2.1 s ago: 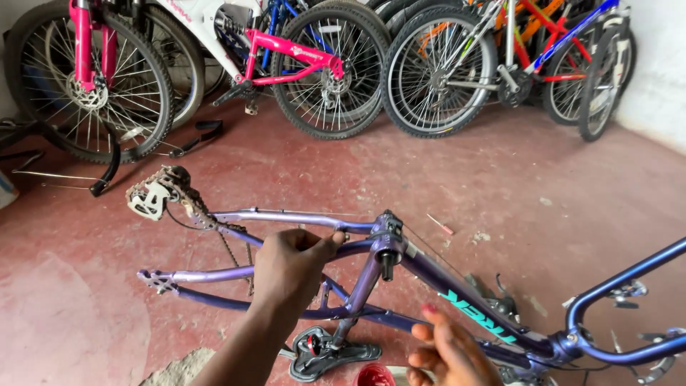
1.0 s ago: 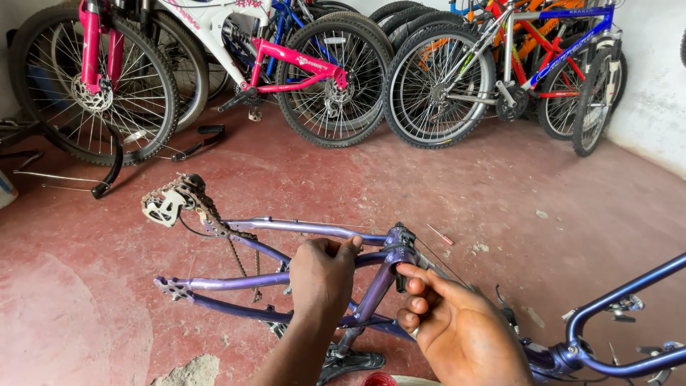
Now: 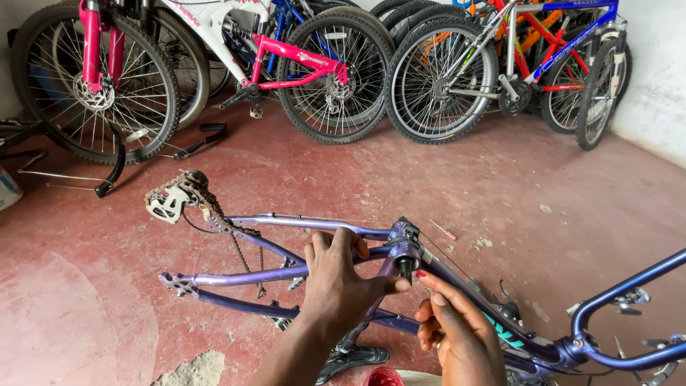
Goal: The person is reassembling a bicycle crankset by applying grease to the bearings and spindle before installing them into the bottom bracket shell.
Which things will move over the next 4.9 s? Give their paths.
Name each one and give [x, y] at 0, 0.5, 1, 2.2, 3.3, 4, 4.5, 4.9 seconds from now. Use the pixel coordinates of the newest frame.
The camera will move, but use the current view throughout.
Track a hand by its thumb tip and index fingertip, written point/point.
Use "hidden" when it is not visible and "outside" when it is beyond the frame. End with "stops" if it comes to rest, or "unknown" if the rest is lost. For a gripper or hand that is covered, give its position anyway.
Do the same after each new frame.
left hand: [415, 288]/[363, 257] [416, 285]/[363, 254] [417, 280]/[364, 256] [365, 230]/[373, 264] [411, 296]/[367, 248] [409, 290]/[363, 254] stops
right hand: [440, 301]/[422, 280] [436, 299]/[420, 278] [406, 319]/[414, 281] [421, 296]/[409, 262] [459, 290]/[447, 276] [471, 317]/[419, 260] [425, 350]/[403, 296] [442, 339]/[426, 269]

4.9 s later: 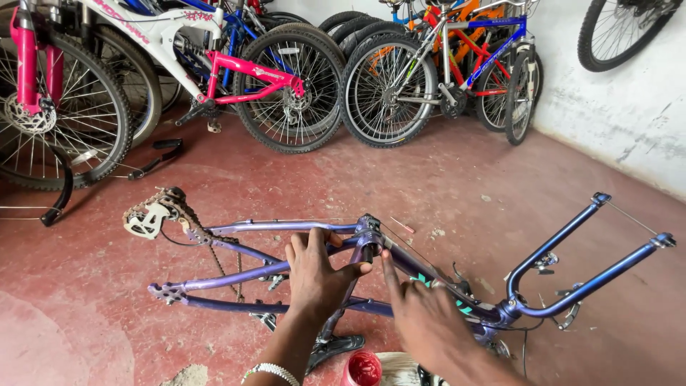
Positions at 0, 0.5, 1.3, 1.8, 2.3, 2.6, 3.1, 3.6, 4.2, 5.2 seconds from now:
dirty yellowish rag: hidden hidden outside outside outside outside [422, 369] outside outside outside
left hand: [376, 268]/[335, 246] [377, 268]/[335, 248] [383, 337]/[362, 323] outside outside outside [406, 373]/[410, 368] [461, 384]/[433, 375] [437, 338]/[443, 339] [504, 362]/[484, 327]
right hand: [407, 306]/[391, 251] [387, 313]/[380, 261] outside outside outside outside [433, 347]/[420, 355] [510, 332]/[501, 333] [496, 341]/[471, 344] [563, 302]/[472, 299]

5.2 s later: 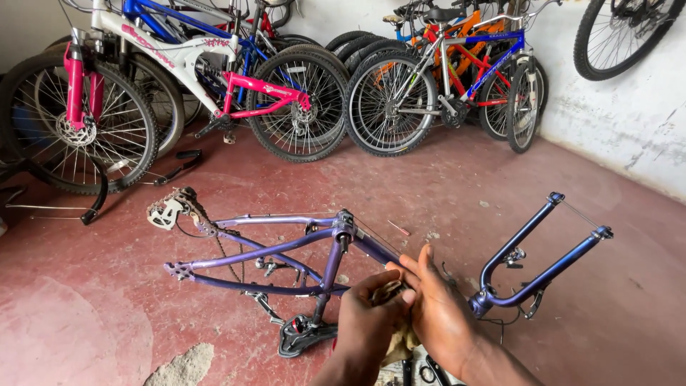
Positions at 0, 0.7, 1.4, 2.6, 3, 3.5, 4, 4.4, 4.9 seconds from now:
dirty yellowish rag: [399, 335] [375, 307] [375, 277] [387, 288] [388, 271] [385, 285] [371, 294] [374, 292] [381, 294]
small round bearing cup: hidden hidden hidden [354, 258] [370, 258] [374, 249] [363, 259] [366, 261] [377, 260]
left hand: [405, 297]/[400, 278] [321, 253]/[338, 253] [341, 257]/[349, 260] [347, 254]/[355, 251] [369, 270]/[367, 251] [364, 269]/[360, 239] [355, 278]/[350, 254] [355, 288]/[354, 259] [362, 288]/[367, 286]
right hand: [433, 249]/[396, 259] [375, 298]/[374, 301] [387, 275]/[384, 260] [389, 272]/[391, 278] [394, 257]/[390, 257] [393, 244]/[378, 256] [363, 269]/[373, 261] [363, 280]/[368, 254] [378, 267]/[382, 259]

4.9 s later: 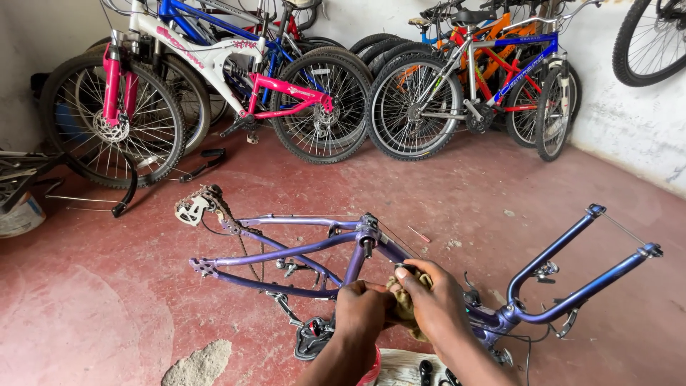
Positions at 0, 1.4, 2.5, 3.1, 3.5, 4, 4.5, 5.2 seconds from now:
dirty yellowish rag: [405, 303] [329, 312] [249, 317] outside outside [298, 353] [314, 313] [326, 301]
small round bearing cup: [403, 268] hidden hidden hidden outside [364, 289] [366, 271] [369, 247]
left hand: [384, 295]/[388, 293] [348, 268]/[339, 288] [296, 274]/[284, 282] outside outside [330, 296]/[332, 298] [347, 269]/[330, 224] [353, 265]/[334, 228]
right hand: [401, 275]/[405, 266] [407, 274]/[407, 277] [399, 279]/[389, 293] outside outside [360, 297]/[366, 288] [372, 258]/[369, 259] [376, 243]/[367, 251]

